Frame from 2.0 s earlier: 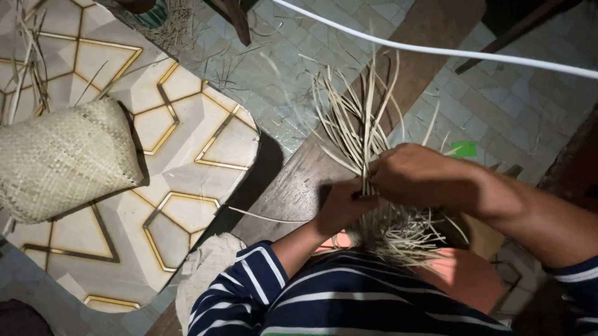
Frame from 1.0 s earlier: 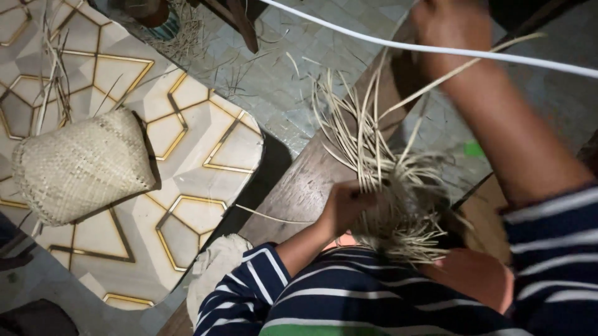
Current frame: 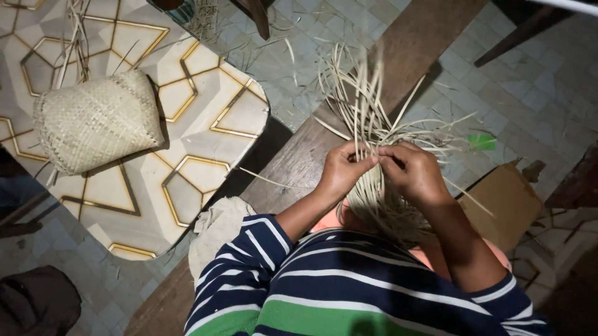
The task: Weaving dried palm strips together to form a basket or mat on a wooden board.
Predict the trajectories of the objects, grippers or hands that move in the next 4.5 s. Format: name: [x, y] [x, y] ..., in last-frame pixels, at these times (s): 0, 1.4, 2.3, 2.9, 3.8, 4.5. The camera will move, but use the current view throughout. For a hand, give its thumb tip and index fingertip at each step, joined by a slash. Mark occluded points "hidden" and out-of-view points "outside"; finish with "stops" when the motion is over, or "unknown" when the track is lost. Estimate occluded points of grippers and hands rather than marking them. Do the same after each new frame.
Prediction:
left hand: [378, 157]/[373, 145] [359, 161]/[356, 155] [264, 84]/[272, 81] [351, 122]/[351, 126] [339, 149]/[343, 149] [229, 87]/[229, 84]
right hand: [380, 158]/[380, 151] [377, 159]/[373, 147] [385, 159]/[386, 157] [386, 155]/[387, 152] [386, 159]/[388, 154] [384, 165]/[384, 165]

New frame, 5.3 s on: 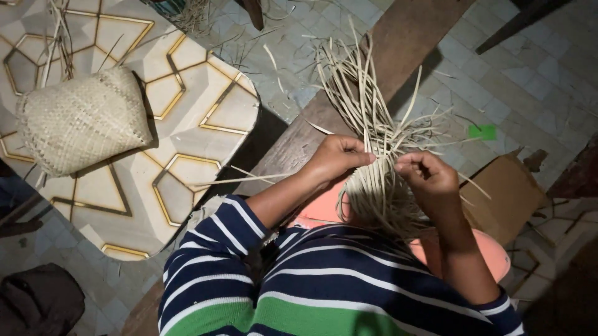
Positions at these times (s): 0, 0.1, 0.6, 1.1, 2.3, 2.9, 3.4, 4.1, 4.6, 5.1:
partly woven palm strip basket with loose ends: [381, 163] [381, 164] [377, 166] [377, 165] [377, 168] [378, 171] [378, 177] stops
left hand: [375, 158]/[369, 156] [374, 160]/[369, 157] [384, 162]/[383, 156] [380, 166]/[378, 166] [383, 160]/[380, 161] [370, 162]/[369, 164] [370, 180]/[372, 180] [372, 180]/[377, 179] [369, 175]/[371, 177] [368, 175]/[371, 174]
right hand: [397, 166]/[401, 157] [395, 165]/[400, 158] [386, 152]/[388, 143] [378, 144]/[385, 138] [391, 181]/[383, 158] [394, 161]/[389, 158] [389, 176]/[384, 165] [373, 172]/[373, 170] [371, 169]/[366, 166] [380, 186]/[375, 187]

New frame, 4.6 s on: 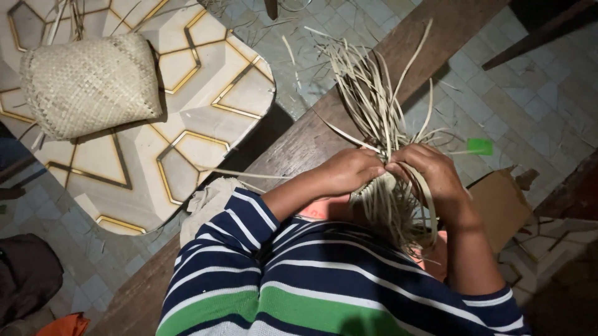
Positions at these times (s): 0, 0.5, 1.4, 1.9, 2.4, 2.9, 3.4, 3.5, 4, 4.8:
right hand: [390, 164]/[385, 160] [394, 181]/[389, 182] [392, 166]/[391, 162] [399, 172]/[396, 164] [401, 173]/[393, 168] [392, 180]/[388, 167] [396, 186]/[391, 177] [396, 182]/[389, 175] [398, 170]/[397, 161] [398, 185]/[385, 169]

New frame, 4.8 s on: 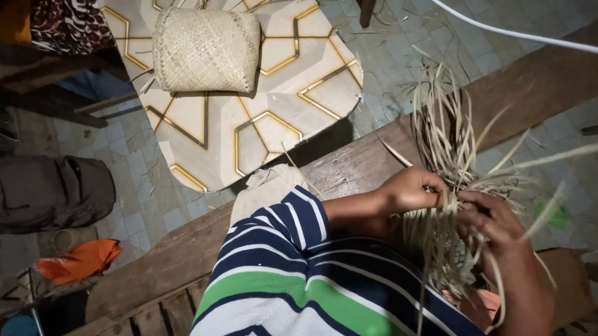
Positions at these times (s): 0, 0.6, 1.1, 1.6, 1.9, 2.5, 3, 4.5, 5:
left hand: [450, 201]/[451, 199] [451, 200]/[454, 199] [449, 196]/[450, 199] [458, 207]/[455, 212] [454, 203]/[457, 201] [453, 207]/[455, 205] [456, 204]/[454, 204] [449, 204]/[447, 202] [450, 202]/[458, 199]
right hand: [466, 224]/[457, 203] [475, 224]/[459, 202] [460, 212]/[455, 206] [468, 224]/[467, 201] [470, 200]/[473, 195] [465, 209]/[469, 198] [466, 198]/[470, 197] [461, 192]/[467, 189] [461, 203]/[466, 192]

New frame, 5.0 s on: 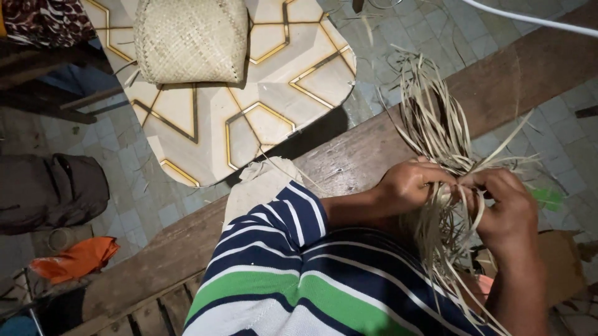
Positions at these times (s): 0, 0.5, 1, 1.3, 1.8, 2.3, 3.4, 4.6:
left hand: [448, 190]/[457, 186] [455, 201]/[452, 192] [446, 190]/[451, 186] [440, 191]/[449, 189] [452, 189]/[454, 185] [446, 200]/[451, 193] [452, 174]/[455, 163] [444, 203]/[451, 187]
right hand: [460, 190]/[465, 179] [472, 198]/[463, 183] [475, 194]/[468, 186] [461, 213]/[463, 198] [463, 200]/[465, 189] [471, 187]/[467, 184] [453, 185]/[464, 181] [468, 163]/[466, 158]

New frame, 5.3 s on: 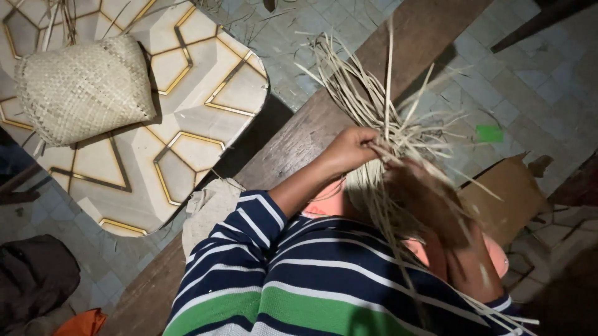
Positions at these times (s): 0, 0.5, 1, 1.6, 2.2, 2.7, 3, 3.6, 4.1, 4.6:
left hand: [388, 152]/[388, 145] [385, 134]/[385, 135] [397, 135]/[392, 140] [308, 61]/[314, 66] [380, 146]/[375, 153] [379, 152]/[375, 162] [379, 157]/[377, 161] [351, 162]/[348, 164] [374, 171]/[376, 165] [380, 157]/[382, 156]
right hand: [414, 178]/[409, 169] [374, 207]/[377, 204] [410, 182]/[414, 172] [377, 195]/[386, 200] [402, 187]/[407, 181] [393, 153]/[392, 123] [395, 147]/[395, 147] [405, 155]/[402, 148] [399, 152]/[399, 144] [405, 146]/[407, 124]

